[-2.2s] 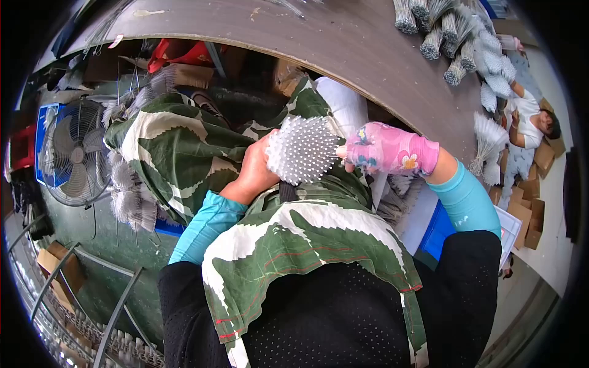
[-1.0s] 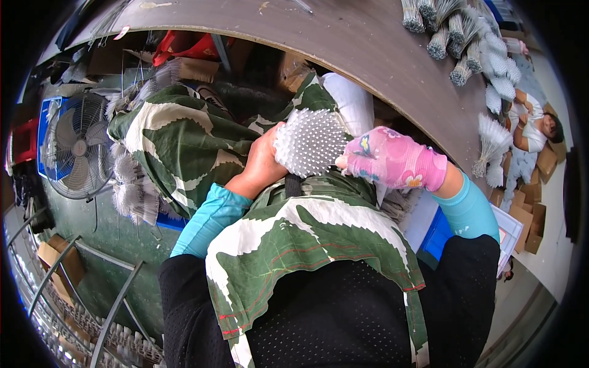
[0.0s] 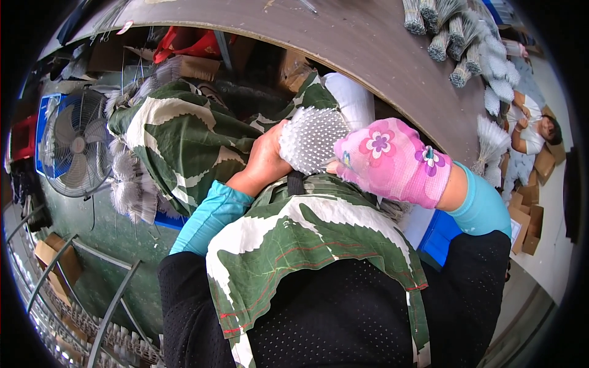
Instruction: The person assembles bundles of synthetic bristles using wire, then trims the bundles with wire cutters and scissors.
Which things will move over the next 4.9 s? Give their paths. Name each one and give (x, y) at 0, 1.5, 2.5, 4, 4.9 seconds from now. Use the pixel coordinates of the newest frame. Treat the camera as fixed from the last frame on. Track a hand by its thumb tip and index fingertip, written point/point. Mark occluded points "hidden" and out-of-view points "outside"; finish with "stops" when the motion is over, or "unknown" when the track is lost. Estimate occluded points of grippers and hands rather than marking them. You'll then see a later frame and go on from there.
bundle of white-tipped wire brushes: (312, 140) (312, 141) (312, 139) (309, 145) (301, 145)
small blue-handled scissors: hidden hidden hidden (353, 143) (354, 130)
right hand: (334, 168)/(355, 163) (337, 168)/(357, 164) (337, 174)/(345, 164) (346, 145)/(356, 164) (354, 127)/(360, 146)

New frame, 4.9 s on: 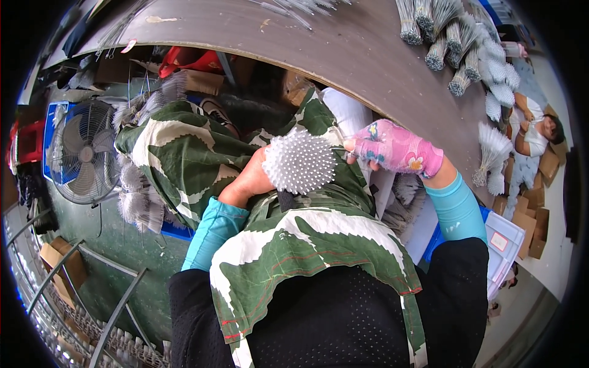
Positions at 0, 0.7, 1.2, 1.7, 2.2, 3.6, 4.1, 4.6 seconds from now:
bundle of white-tipped wire brushes: (299, 162) (299, 161) (301, 165) (304, 168) (305, 169) (305, 171) (306, 173) (304, 167)
small blue-handled scissors: (348, 147) (342, 150) (344, 150) (341, 153) (341, 151) (347, 160) (355, 165) (340, 167)
left hand: (299, 173)/(301, 146) (299, 171)/(303, 147) (302, 175)/(306, 144) (300, 178)/(308, 149) (301, 179)/(306, 152) (301, 178)/(305, 155) (300, 179)/(304, 157) (304, 178)/(310, 147)
right hand: (347, 145)/(355, 162) (342, 151)/(357, 148) (344, 152)/(359, 148) (339, 155)/(353, 161) (340, 155)/(353, 164) (338, 178)/(349, 155) (346, 183)/(351, 165) (340, 173)/(326, 154)

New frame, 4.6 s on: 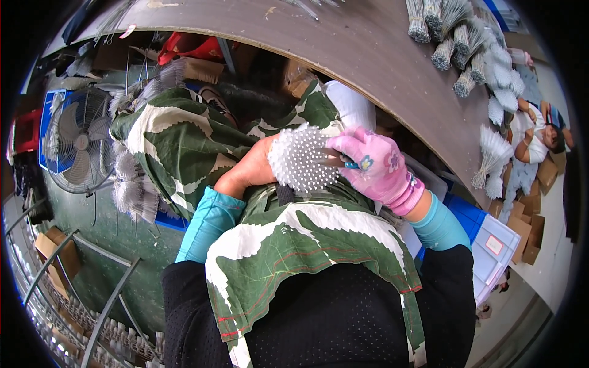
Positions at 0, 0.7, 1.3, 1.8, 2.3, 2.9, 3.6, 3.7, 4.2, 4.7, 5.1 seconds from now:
bundle of white-tipped wire brushes: (304, 159) (304, 157) (302, 151) (298, 133) (293, 134) (298, 134) (291, 131) (294, 137) stops
small blue-handled scissors: (342, 161) (358, 147) (349, 146) (341, 151) (341, 133) (428, 129) (448, 23) (403, 9) (379, 47) (319, 43) (331, 71)
single thin wire brush: hidden hidden hidden hidden hidden (362, 118) outside hidden hidden hidden hidden
left hand: (303, 170)/(311, 139) (302, 168)/(310, 138) (301, 163)/(308, 137) (299, 158)/(290, 121) (291, 152)/(292, 134) (304, 153)/(306, 128) (294, 146)/(294, 124) (293, 149)/(293, 129) (295, 146)/(302, 129) (295, 150)/(303, 130) (293, 152)/(295, 130)
right hand: (342, 167)/(329, 147) (342, 152)/(339, 147) (338, 161)/(324, 128) (319, 157)/(325, 134) (330, 136)/(328, 121) (376, 123)/(387, 108) outside outside (380, 23)/(374, 21) (318, 15)/(303, 15) (322, 45)/(304, 59)

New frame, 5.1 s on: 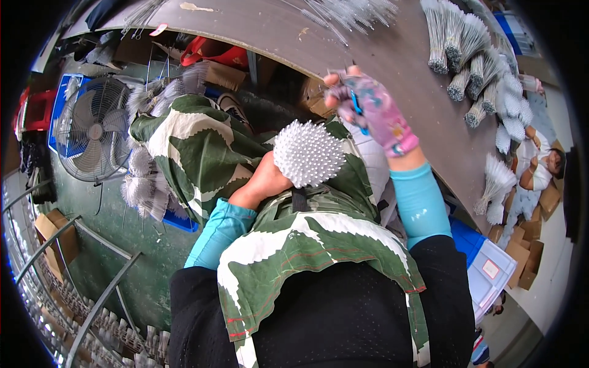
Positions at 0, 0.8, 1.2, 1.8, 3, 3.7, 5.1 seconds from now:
bundle of white-tipped wire brushes: (308, 154) (313, 159) (314, 158) (316, 159) (320, 160) (319, 163) (319, 167)
small blue-handled scissors: (354, 99) (356, 181) (355, 180) (356, 184) (362, 188) (364, 182) (362, 181)
left hand: (308, 169)/(312, 148) (307, 169)/(311, 153) (309, 170)/(312, 154) (310, 172)/(314, 156) (313, 175)/(317, 158) (311, 176)/(318, 160) (310, 178)/(318, 163)
right hand: (349, 74)/(330, 85) (349, 176)/(353, 191) (347, 176)/(353, 192) (349, 181)/(355, 195) (357, 185)/(362, 199) (357, 181)/(362, 192) (356, 179)/(362, 197)

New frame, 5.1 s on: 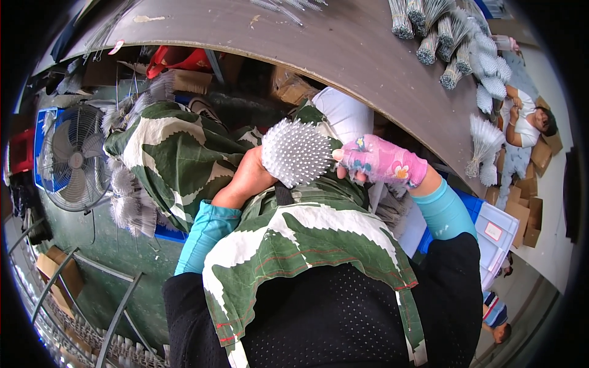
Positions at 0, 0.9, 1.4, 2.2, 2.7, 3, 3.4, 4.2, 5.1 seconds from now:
bundle of white-tipped wire brushes: (296, 153) (302, 152) (296, 145) (282, 124) (277, 141) (279, 141) (276, 130) (267, 120) (280, 132)
small blue-handled scissors: (342, 158) (344, 148) (346, 141) (322, 140) (316, 144) (318, 145) (341, 138) (311, 129) (426, 125)
single thin wire brush: hidden hidden hidden hidden hidden hidden hidden (294, 146) (380, 107)
left hand: (289, 165)/(294, 148) (294, 169)/(298, 147) (292, 165)/(294, 141) (291, 164)/(266, 120) (291, 162)/(289, 136) (288, 156)/(287, 135) (283, 153)/(282, 130) (287, 153)/(279, 127) (290, 164)/(279, 134)
right hand: (335, 157)/(345, 175) (333, 163)/(351, 158) (343, 138)/(348, 149) (317, 116)/(304, 125) (313, 134)/(305, 138) (314, 136)/(305, 139) (326, 144)/(320, 133) (298, 139)/(292, 123) (437, 85)/(429, 89)

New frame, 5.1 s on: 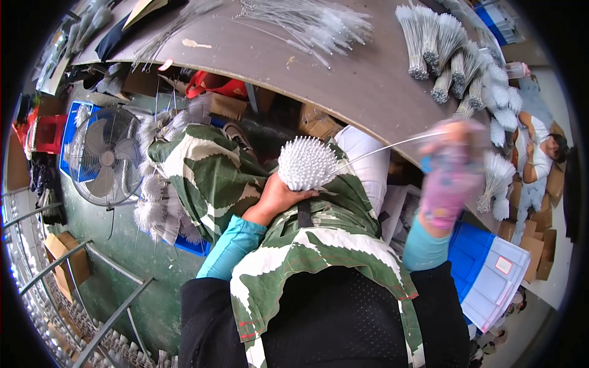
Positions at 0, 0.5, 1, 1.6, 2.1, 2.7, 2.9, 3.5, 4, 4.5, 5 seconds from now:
bundle of white-tipped wire brushes: (307, 164) (306, 164) (308, 166) (306, 170) (310, 172) (311, 176) (312, 179) (314, 179) (314, 180) (315, 181) hidden
small blue-handled scissors: (429, 161) (364, 87) (373, 151) (359, 183) (354, 188) (361, 186) (362, 183) (357, 181) (360, 181) (363, 187) (357, 183)
left hand: (314, 194)/(306, 165) (314, 192)/(309, 161) (312, 185)/(315, 164) (309, 187)/(314, 169) (311, 185)/(316, 168) (309, 188)/(313, 174) stops
right hand: (438, 126)/(432, 130) (367, 54)/(364, 52) (376, 139)/(361, 142) (359, 178)/(351, 191) (350, 184)/(351, 200) (357, 181)/(356, 199) (357, 177)/(360, 192) (353, 174)/(355, 194) (358, 178)/(357, 196) (359, 181)/(358, 202) (355, 184)/(370, 190)

